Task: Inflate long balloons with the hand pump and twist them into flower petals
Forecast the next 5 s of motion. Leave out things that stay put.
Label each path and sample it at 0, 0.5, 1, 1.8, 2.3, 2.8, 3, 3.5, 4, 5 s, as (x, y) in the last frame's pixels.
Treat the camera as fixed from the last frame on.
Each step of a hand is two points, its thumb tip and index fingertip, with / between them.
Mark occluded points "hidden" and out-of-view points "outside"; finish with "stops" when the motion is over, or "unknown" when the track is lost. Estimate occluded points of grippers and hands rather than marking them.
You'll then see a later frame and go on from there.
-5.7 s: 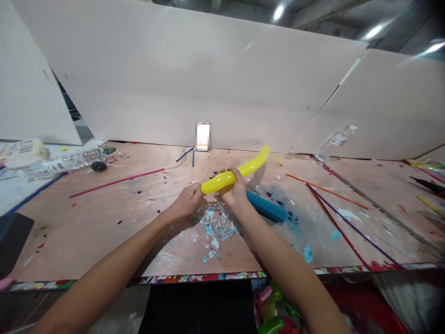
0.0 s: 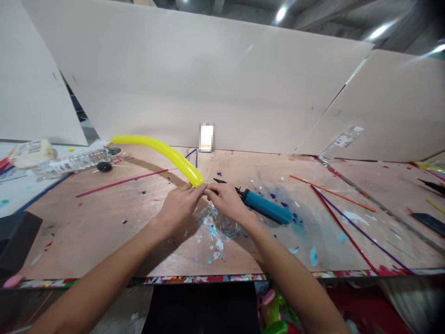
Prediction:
long yellow balloon: (167, 151) (180, 160) (171, 159) (176, 157) (178, 157) (179, 157) (175, 151) (181, 98) (208, 67) (187, 27)
blue and black hand pump: (260, 204) (260, 204) (255, 204) (254, 207) (255, 207) (255, 207) (255, 207) (238, 195) (171, 245) hidden
left hand: (197, 199)/(206, 186) (198, 198)/(199, 199) (189, 193)/(192, 191) (196, 200)/(195, 199) (196, 200)/(201, 198) (197, 199)/(204, 197) (196, 196)/(202, 194) (207, 150)/(205, 151) (210, 145)/(210, 150) (197, 129)/(203, 134)
right hand: (207, 191)/(205, 198) (211, 188)/(212, 192) (216, 196)/(217, 193) (214, 202)/(208, 195) (205, 200)/(199, 192) (205, 200)/(201, 197) (207, 200)/(208, 200) (219, 155)/(218, 149) (224, 153)/(226, 149) (227, 162)/(239, 149)

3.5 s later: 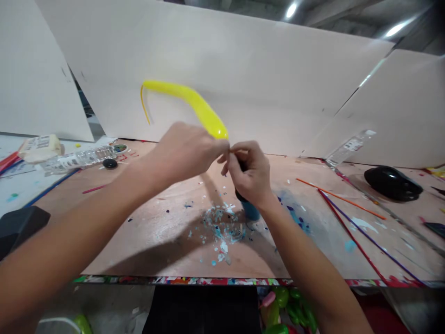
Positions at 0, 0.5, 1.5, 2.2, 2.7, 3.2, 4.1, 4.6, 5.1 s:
long yellow balloon: (193, 97) (222, 65) (204, 22) (265, 6) outside outside outside hidden outside
blue and black hand pump: (248, 199) (178, 247) hidden hidden hidden hidden hidden hidden hidden
left hand: (217, 152)/(214, 152) (220, 147)/(219, 151) (208, 129)/(213, 135) unknown
right hand: (230, 157)/(229, 151) (233, 155)/(235, 150) (240, 166)/(254, 152) (252, 159)/(246, 153) (248, 159)/(243, 151) (252, 157)/(252, 154) (258, 161)/(257, 167) (259, 170)/(263, 174) (253, 166)/(244, 176)

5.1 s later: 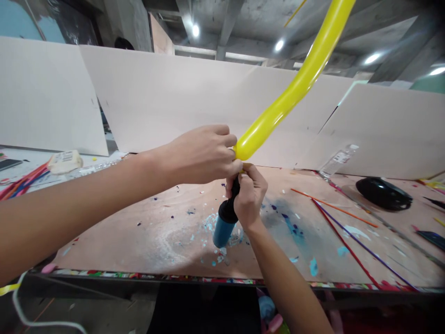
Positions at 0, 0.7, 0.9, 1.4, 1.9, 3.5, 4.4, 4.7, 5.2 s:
long yellow balloon: (307, 76) (302, 77) (301, 79) (301, 80) (266, 110) (201, 142) (216, 150) (222, 153) (225, 146)
blue and black hand pump: (227, 213) (229, 216) (230, 218) (228, 220) (230, 217) (207, 244) (192, 271) (203, 243) (212, 263)
left hand: (236, 164)/(229, 172) (233, 168)/(227, 174) (235, 171)/(229, 177) (233, 176)/(238, 180) (245, 176)/(254, 177) (178, 153)/(180, 157) unknown
right hand: (240, 173)/(233, 179) (242, 172)/(232, 185) (238, 176)/(229, 185) (239, 178)/(229, 187) (239, 178)/(230, 177) (209, 276)/(214, 244) (202, 297)/(200, 270) (208, 256)/(201, 248) (207, 216)/(198, 224)

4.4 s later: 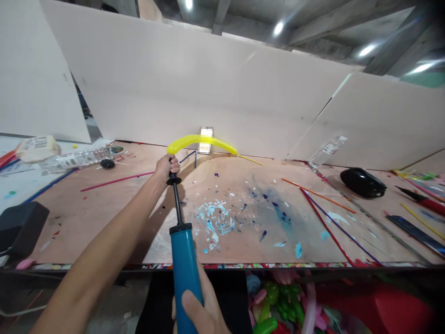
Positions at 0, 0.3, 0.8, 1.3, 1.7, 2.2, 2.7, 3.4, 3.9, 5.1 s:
long yellow balloon: (210, 137) (216, 141) (220, 132) (226, 105) (250, 155) (239, 150) (230, 176) (253, 169) (266, 154) (255, 162)
blue and black hand pump: (184, 260) (195, 233) (204, 253) (245, 207) (232, 214) stops
right hand: (193, 285)/(192, 258) (200, 246)/(194, 238) (200, 205)/(191, 214) (218, 203)/(223, 199) (224, 170)/(220, 166) (215, 168)/(218, 183) unknown

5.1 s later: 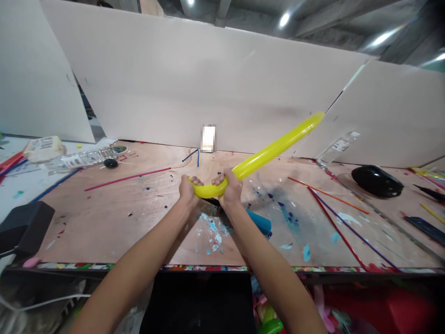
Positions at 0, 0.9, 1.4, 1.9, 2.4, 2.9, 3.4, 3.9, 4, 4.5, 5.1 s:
long yellow balloon: (259, 161) (204, 175) (194, 179) (217, 182) (254, 186) (255, 187) (260, 191) (260, 185) (258, 185) (257, 184) (256, 193)
right hand: (224, 169)/(226, 177) (283, 162)/(280, 170) (281, 167)/(284, 166) (210, 180)/(220, 155) (203, 183)/(206, 183) (203, 191)/(209, 189) (209, 193)/(215, 189) (217, 193)/(217, 193) (216, 194)/(215, 195) (217, 190)/(218, 191) (203, 182)/(204, 188)

